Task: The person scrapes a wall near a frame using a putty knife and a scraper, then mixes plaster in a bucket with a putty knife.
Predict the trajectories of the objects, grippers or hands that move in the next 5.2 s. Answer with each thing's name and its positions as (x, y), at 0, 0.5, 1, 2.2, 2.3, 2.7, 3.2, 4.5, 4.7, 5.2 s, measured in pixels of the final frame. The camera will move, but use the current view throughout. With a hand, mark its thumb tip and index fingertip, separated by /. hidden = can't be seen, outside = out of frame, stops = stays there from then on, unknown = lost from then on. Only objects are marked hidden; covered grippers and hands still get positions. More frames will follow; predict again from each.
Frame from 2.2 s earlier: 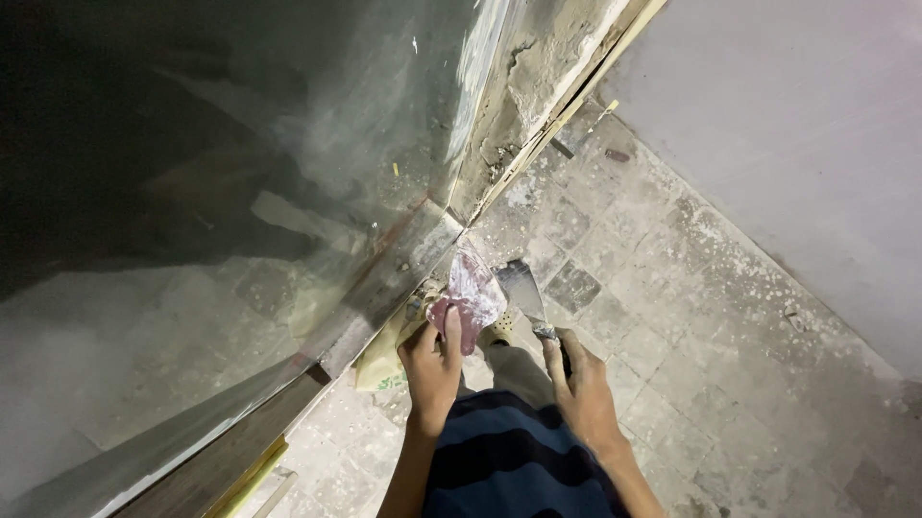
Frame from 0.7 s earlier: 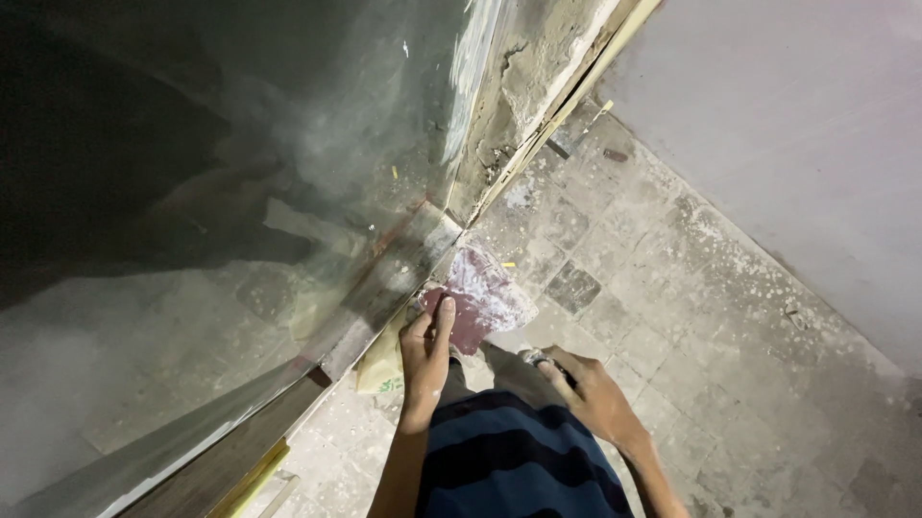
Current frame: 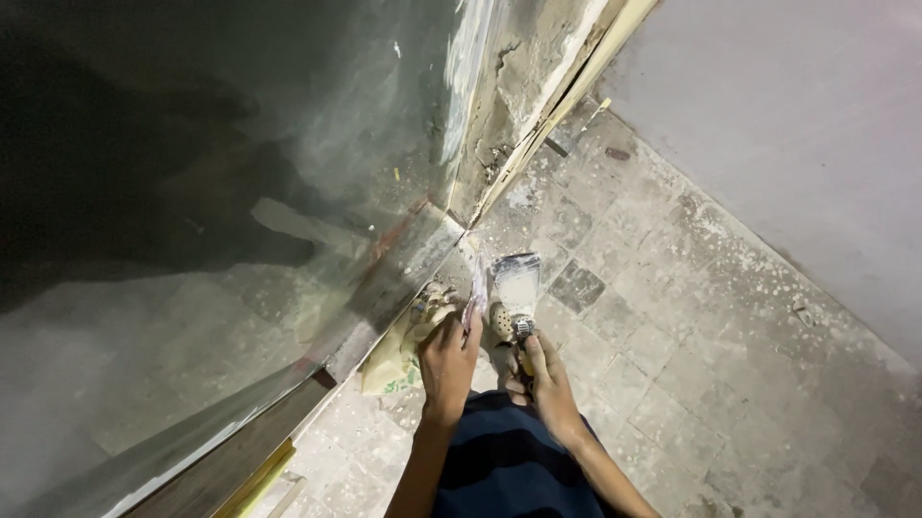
metal putty knife with black and yellow handle: (517, 298) (526, 258) (520, 218) (651, 322) (694, 362) outside outside outside outside outside
red plastic scraper with plaster stains: (474, 288) (444, 302) (433, 303) (551, 315) (613, 336) outside outside outside outside outside
left hand: (474, 315)/(467, 314) (439, 315)/(435, 309) (431, 320)/(423, 311) (540, 320)/(534, 321) (603, 342)/(594, 340) (816, 513)/(792, 499) outside outside outside outside
right hand: (530, 340)/(514, 342) (538, 289)/(521, 306) (521, 245)/(532, 230) (656, 360)/(642, 361) (697, 406)/(681, 410) outside outside outside outside outside

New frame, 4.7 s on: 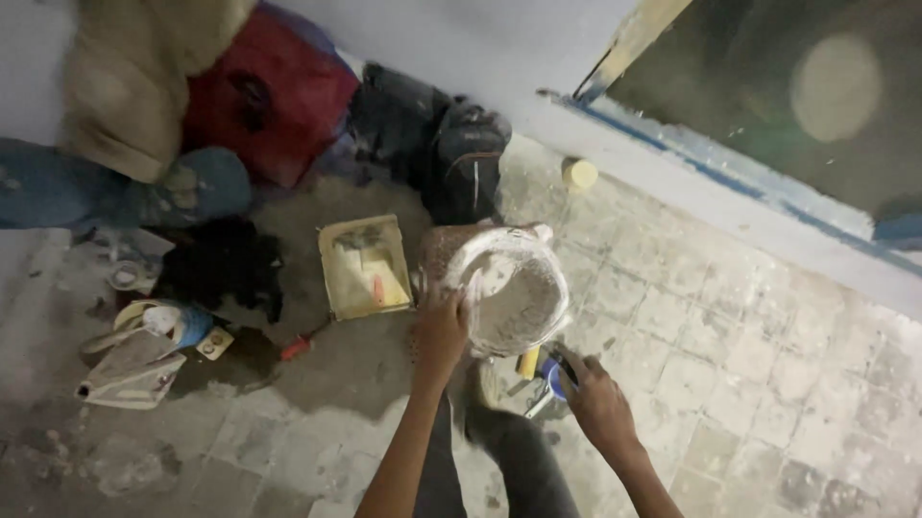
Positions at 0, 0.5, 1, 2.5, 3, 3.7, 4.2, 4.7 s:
metal putty knife with black and yellow handle: (556, 357) (517, 299) (516, 286) (501, 327) (517, 312) (500, 307) (499, 316) (510, 312)
red plastic scraper with plaster stains: (468, 292) (468, 264) stops
left hand: (464, 302)/(459, 295) (467, 271)/(462, 265) stops
right hand: (558, 373)/(563, 351) (540, 329)/(526, 300) (538, 315)/(535, 304) (527, 342)/(526, 326) (530, 327)/(535, 325) (514, 320)/(523, 314) (512, 328)/(515, 318) (510, 322)/(511, 304)

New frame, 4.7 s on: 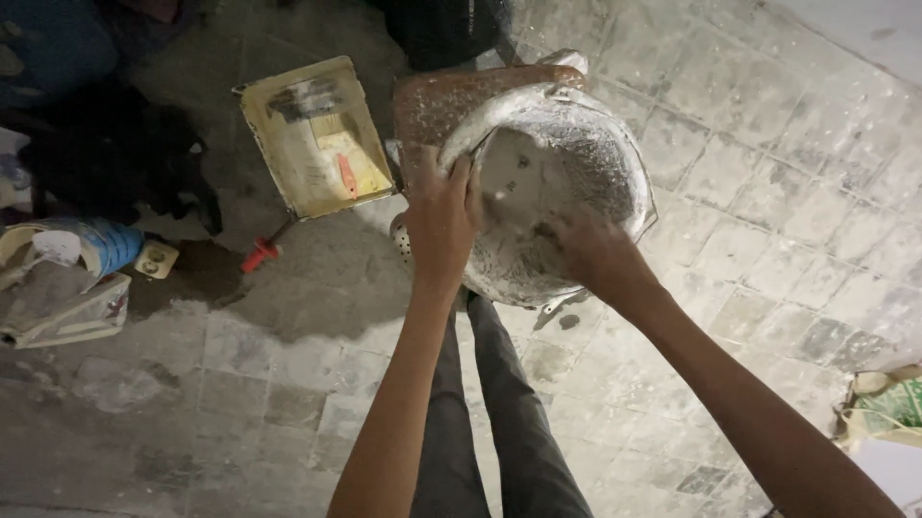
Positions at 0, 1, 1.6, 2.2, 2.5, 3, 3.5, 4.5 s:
metal putty knife with black and yellow handle: (547, 230) (541, 209) (553, 172) (554, 163) (520, 233) (515, 196) (529, 240) (540, 257)
right hand: (549, 247)/(550, 217) (584, 240)/(581, 216) (594, 230)/(569, 181) (593, 232)/(577, 179) (573, 254)/(545, 209) (556, 242)/(536, 205) (549, 258)/(538, 231) (578, 286)/(573, 268)

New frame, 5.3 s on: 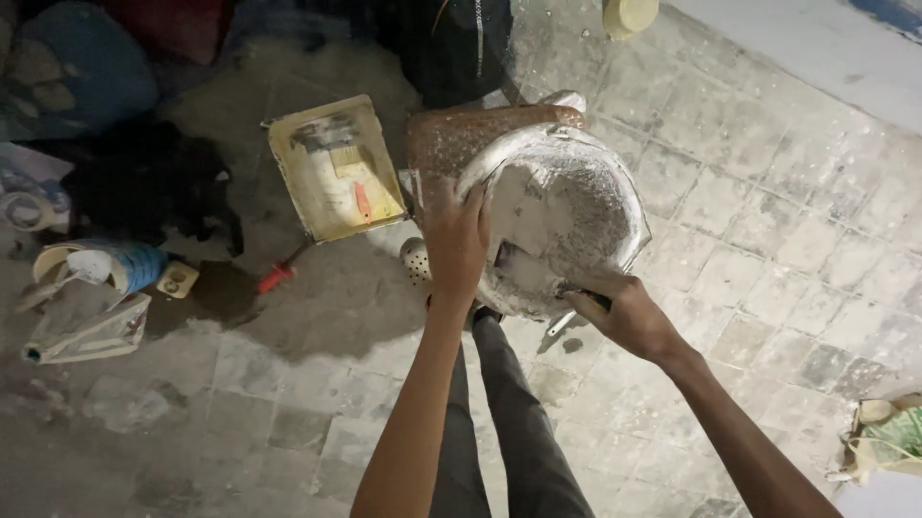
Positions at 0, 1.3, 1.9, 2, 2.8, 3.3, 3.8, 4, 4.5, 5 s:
metal putty knife with black and yellow handle: (539, 278) (588, 324) outside outside outside outside outside outside outside outside
red plastic scraper with plaster stains: (487, 187) (482, 239) (699, 474) outside outside outside outside outside outside outside
left hand: (486, 200)/(479, 184) (477, 259)/(460, 246) (674, 499)/(649, 477) outside outside outside outside outside outside outside
right hand: (569, 301)/(567, 278) (629, 365)/(606, 363) outside outside outside outside outside outside outside outside

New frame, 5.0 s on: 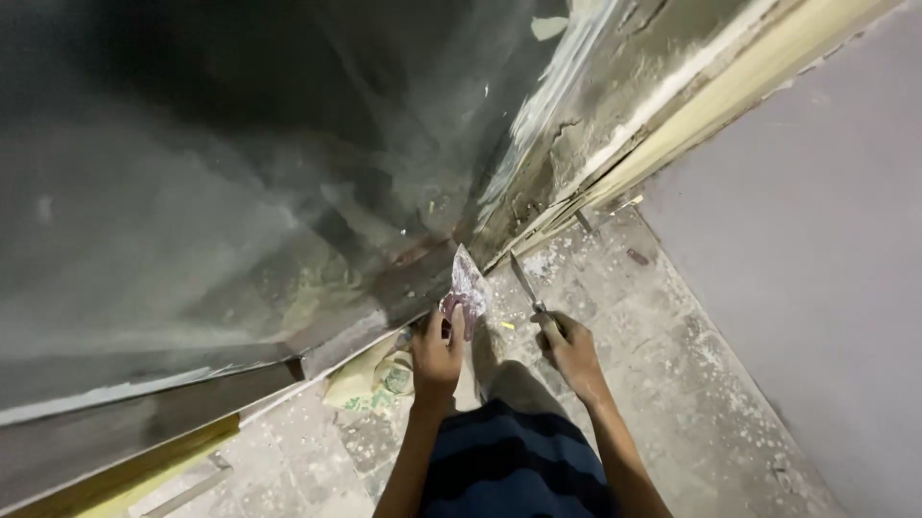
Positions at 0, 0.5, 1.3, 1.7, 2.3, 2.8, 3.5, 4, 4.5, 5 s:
metal putty knife with black and yellow handle: (529, 288) (528, 260) (531, 258) (531, 260) (533, 253) (532, 268) stops
red plastic scraper with plaster stains: (464, 289) (471, 264) (469, 262) (472, 270) (474, 277) (462, 276) (454, 278) (458, 277) (451, 278) (449, 291)
left hand: (460, 319)/(453, 302) (464, 283)/(459, 270) (461, 280)/(456, 266) (463, 293)/(459, 277) (466, 298)/(460, 285) (454, 289)/(452, 281) (447, 289)/(447, 286) (449, 290)/(449, 284) (444, 291)/(443, 282) (441, 298)/(438, 291)
right hand: (545, 318)/(533, 322) (541, 287)/(530, 296) (543, 282)/(533, 296) (543, 288)/(533, 302) (543, 275)/(533, 291) (541, 289)/(532, 304) (534, 281)/(527, 296) (531, 289)/(526, 305) stops

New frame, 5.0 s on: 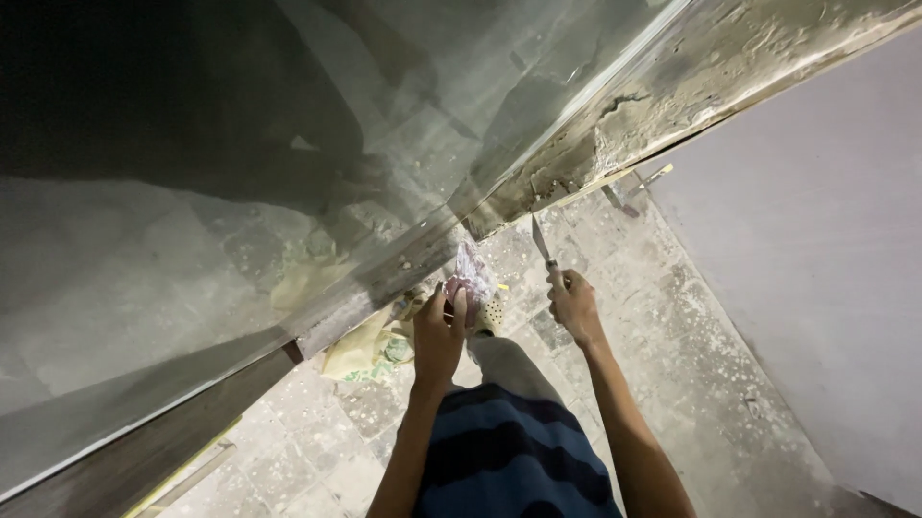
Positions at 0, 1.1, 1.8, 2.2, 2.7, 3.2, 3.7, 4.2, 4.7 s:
metal putty knife with black and yellow handle: (542, 245) (531, 234) (547, 235) (546, 236) (546, 234) (547, 235) (550, 230) (560, 223) (572, 239)
right hand: (552, 268)/(548, 283) (552, 254)/(537, 270) (565, 255)/(554, 271) (565, 257)/(554, 273) (567, 253)/(553, 270) (567, 256)/(555, 273) (567, 258)/(554, 271) (578, 256)/(563, 271) (593, 275)/(573, 291)

